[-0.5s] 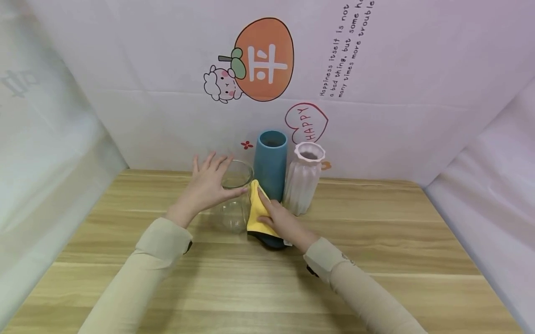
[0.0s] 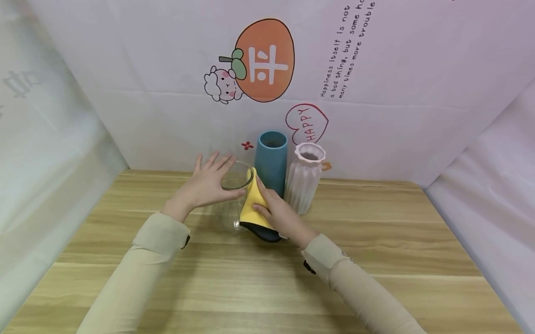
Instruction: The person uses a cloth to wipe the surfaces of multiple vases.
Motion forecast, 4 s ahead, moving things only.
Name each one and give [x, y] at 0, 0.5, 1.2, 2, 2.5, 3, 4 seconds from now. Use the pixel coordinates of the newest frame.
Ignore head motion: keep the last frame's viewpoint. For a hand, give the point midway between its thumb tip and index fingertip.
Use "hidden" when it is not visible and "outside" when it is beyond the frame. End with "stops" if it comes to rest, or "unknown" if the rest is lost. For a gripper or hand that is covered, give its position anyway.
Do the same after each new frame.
yellow and black cloth: [258, 210] [260, 216] [269, 218] [310, 222] [338, 226] [361, 216] [360, 213]
left hand: [245, 175] [246, 174] [238, 161] [219, 157] [214, 155] [212, 153] [209, 153]
right hand: [260, 191] [259, 200] [268, 205] [303, 206] [329, 211] [355, 205] [354, 203]

